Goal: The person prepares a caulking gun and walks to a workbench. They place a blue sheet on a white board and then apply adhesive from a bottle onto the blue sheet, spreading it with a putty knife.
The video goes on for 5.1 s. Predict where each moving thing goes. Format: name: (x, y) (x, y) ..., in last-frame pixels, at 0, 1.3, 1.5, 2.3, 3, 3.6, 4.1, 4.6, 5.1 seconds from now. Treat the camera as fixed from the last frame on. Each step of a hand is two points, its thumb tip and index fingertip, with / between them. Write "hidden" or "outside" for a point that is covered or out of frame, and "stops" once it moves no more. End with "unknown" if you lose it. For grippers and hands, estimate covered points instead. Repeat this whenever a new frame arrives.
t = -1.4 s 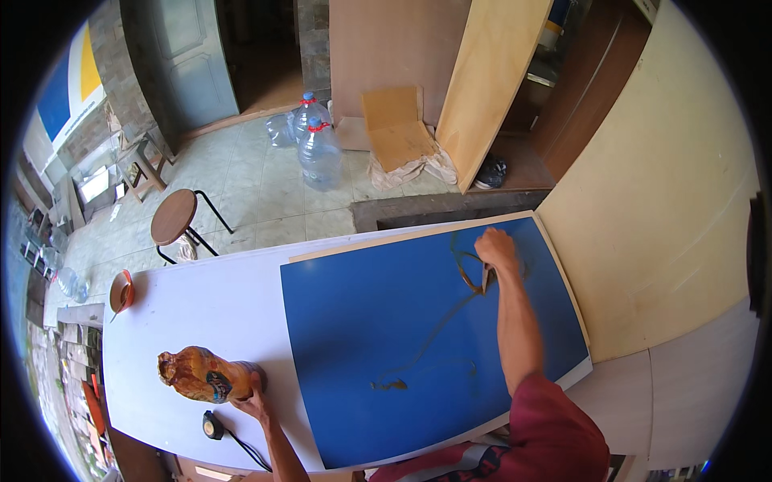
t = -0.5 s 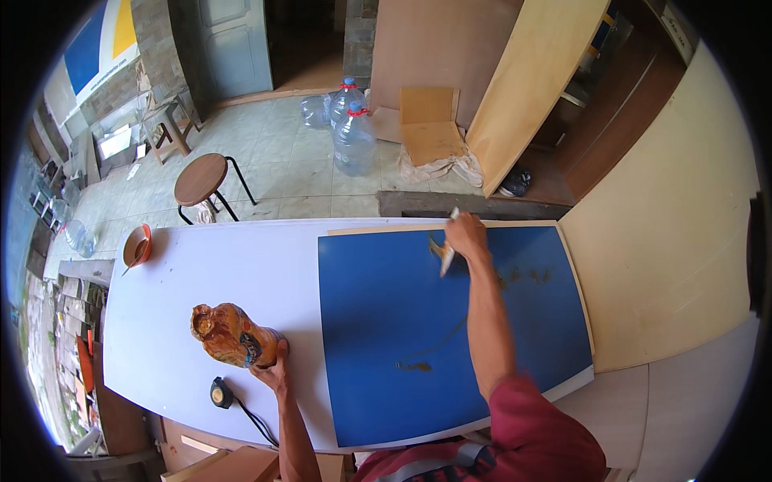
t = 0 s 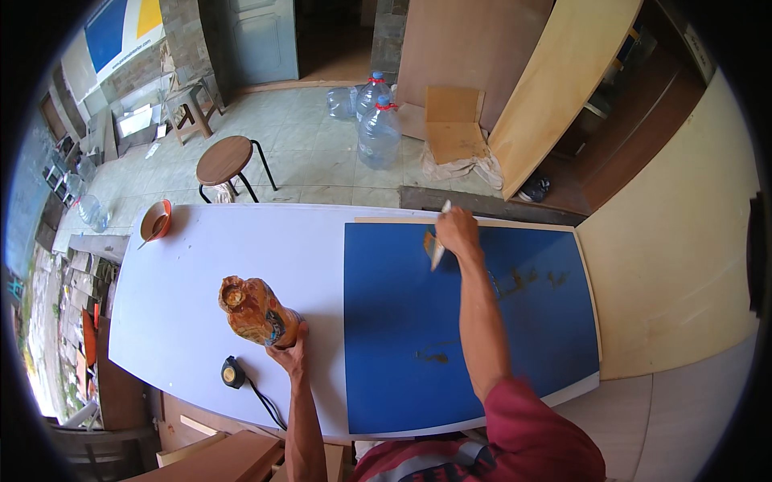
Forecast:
flat white glue spreader: (439, 241) (399, 266) (340, 231) (398, 267) (503, 378) (521, 389) (500, 334) (440, 255) (364, 256)
left hand: (302, 324)/(276, 316) (304, 321)/(273, 317) (307, 318)/(272, 315) (305, 321)/(260, 321) (349, 221)/(359, 220) (336, 219)/(343, 219) (321, 201)/(330, 191) (304, 360)/(300, 361) (301, 329)/(257, 315)
right hand: (442, 215)/(446, 222) (387, 225)/(394, 229) (342, 195)/(347, 199) (418, 278)/(419, 270) (517, 391)/(516, 386) (533, 404)/(531, 398) (514, 342)/(510, 334) (432, 271)/(435, 269) (372, 263)/(379, 266)

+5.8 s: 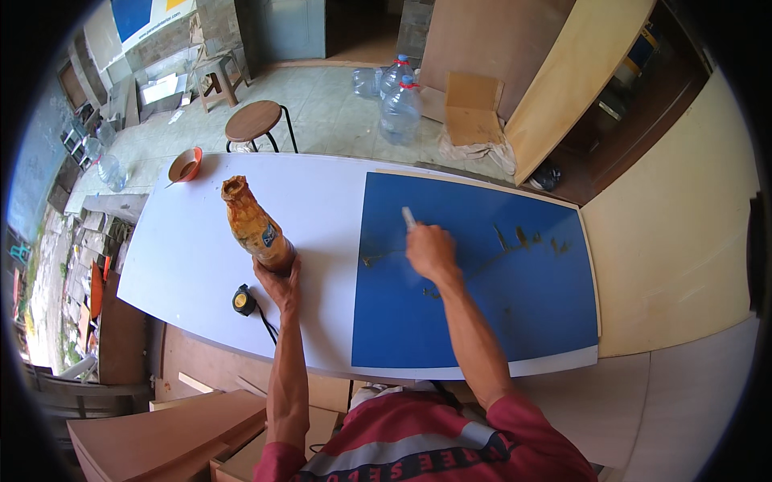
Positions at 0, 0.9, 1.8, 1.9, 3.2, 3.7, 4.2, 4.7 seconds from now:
glue-stained plastic bottle: (258, 229) (259, 226) (251, 228) (253, 228) (246, 265) (240, 271) stops
flat white glue spreader: (410, 222) (447, 261) (312, 347) (328, 340) (464, 224) (385, 377) (472, 222) (457, 298)
left hand: (299, 258)/(255, 250) (301, 255)/(256, 247) (300, 259)/(254, 249) (297, 260)/(252, 250) (305, 288)/(258, 283) (298, 294)/(254, 291) stops
right hand: (410, 236)/(414, 239) (431, 282)/(435, 284) (335, 356)/(339, 355) (341, 358)/(346, 357) (476, 239)/(475, 238) (420, 380)/(402, 370) (482, 235)/(481, 235) (484, 307)/(464, 296)

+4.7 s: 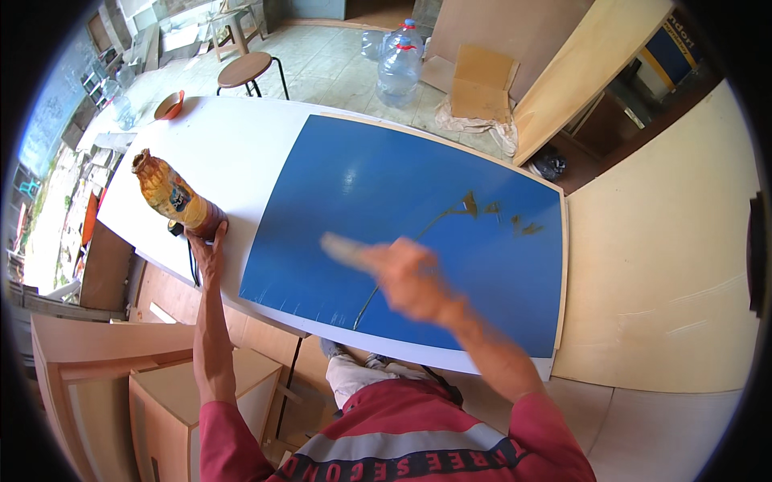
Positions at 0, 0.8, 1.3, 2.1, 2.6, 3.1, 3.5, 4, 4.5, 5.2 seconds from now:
flat white glue spreader: (346, 251) (350, 359) (481, 170) (494, 206) (484, 197) (478, 350) (566, 219) (535, 199) (530, 324) (552, 208)
right hand: (382, 270)/(354, 250) (381, 370)/(368, 355) (495, 181)/(490, 176) (523, 233)/(512, 217) (503, 211)/(494, 201) (507, 365)/(495, 351) (575, 231)/(570, 224) (553, 208)/(543, 199) (546, 343)/(537, 326) (573, 218)/(560, 207)

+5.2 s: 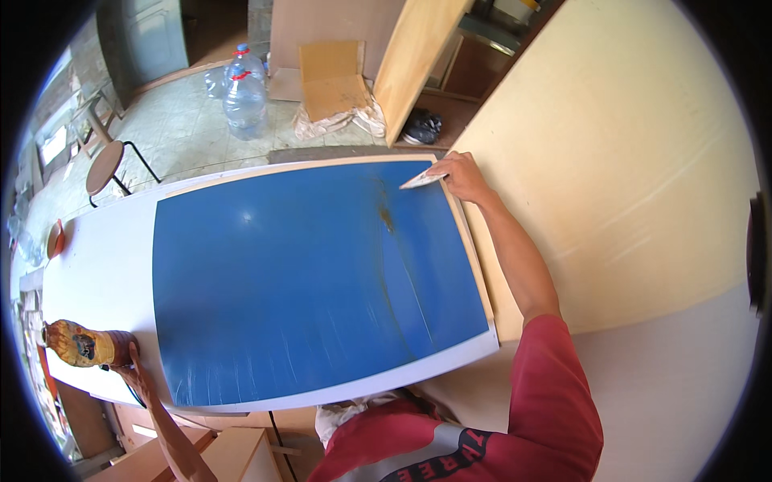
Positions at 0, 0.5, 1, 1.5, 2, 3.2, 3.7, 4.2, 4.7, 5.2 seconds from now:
flat white glue spreader: (422, 180) (409, 178) (456, 183) (449, 208) (433, 231) (471, 291) (458, 309) (435, 272) (425, 256) (447, 296)
right hand: (449, 179)/(431, 174) (430, 176)/(410, 179) (471, 178)/(454, 179) (466, 207)/(450, 210) (454, 235)/(436, 234) (490, 299)/(476, 296) (480, 317)/(463, 314) (460, 296)/(451, 282) (453, 266)/(437, 254) (480, 310)/(459, 292)

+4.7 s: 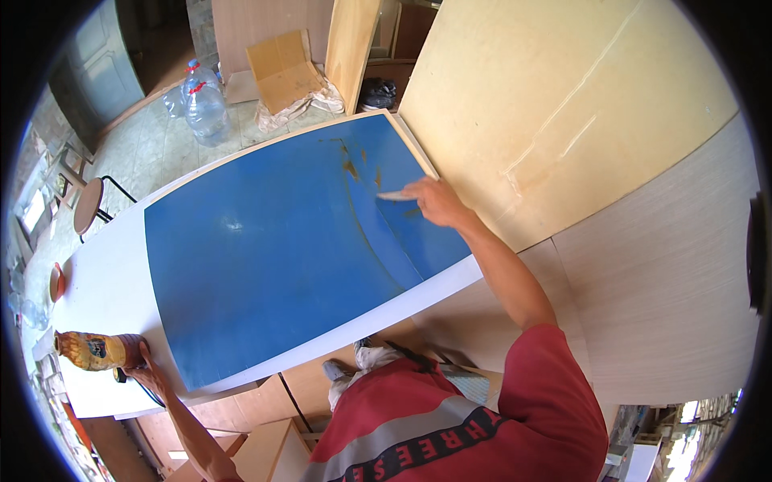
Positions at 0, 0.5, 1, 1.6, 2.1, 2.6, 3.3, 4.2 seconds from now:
glue-stained plastic bottle: (100, 351) (101, 358) (106, 366) (103, 360) (104, 355) (110, 366) (105, 359) (114, 374)
flat white glue spreader: (396, 195) (420, 221) (350, 139) (399, 209) (400, 229) (335, 140) (401, 268) (329, 158)
left hand: (141, 342)/(119, 358) (141, 348)/(122, 365) (144, 354)/(125, 372) (144, 348)/(123, 368) (146, 344)/(124, 361) (148, 354)/(127, 374) (147, 346)/(128, 365) (151, 359)/(133, 379)
right hand: (424, 199)/(406, 191) (456, 228)/(430, 214) (371, 137)/(356, 134) (428, 213)/(405, 206) (434, 237)/(407, 223) (358, 137)/(343, 134) (431, 279)/(405, 267) (344, 172)/(348, 171)

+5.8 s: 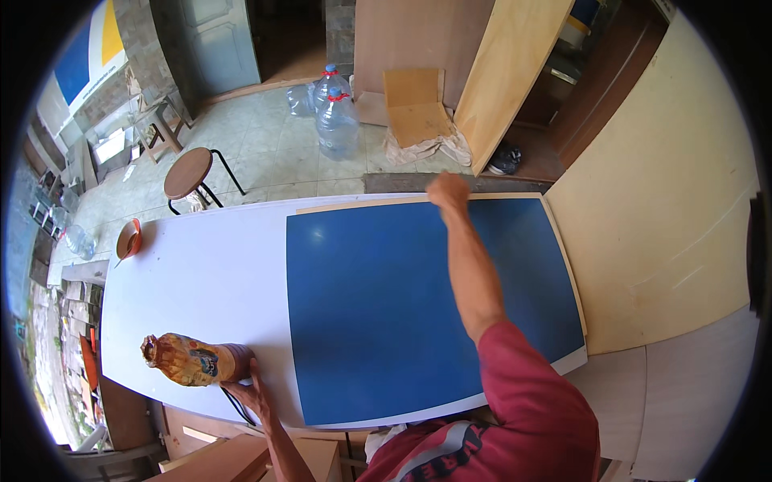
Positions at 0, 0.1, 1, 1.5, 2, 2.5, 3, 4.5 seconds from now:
flat white glue spreader: hidden hidden (414, 242) (345, 199) (366, 196) (358, 185) (435, 204) (260, 262)
right hand: (443, 194)/(448, 194) (413, 181)/(420, 181) (400, 218)/(405, 216) (343, 216)/(348, 215) (386, 204)/(383, 200) (371, 177)/(364, 172) (443, 198)/(441, 191) (276, 278)/(285, 278)

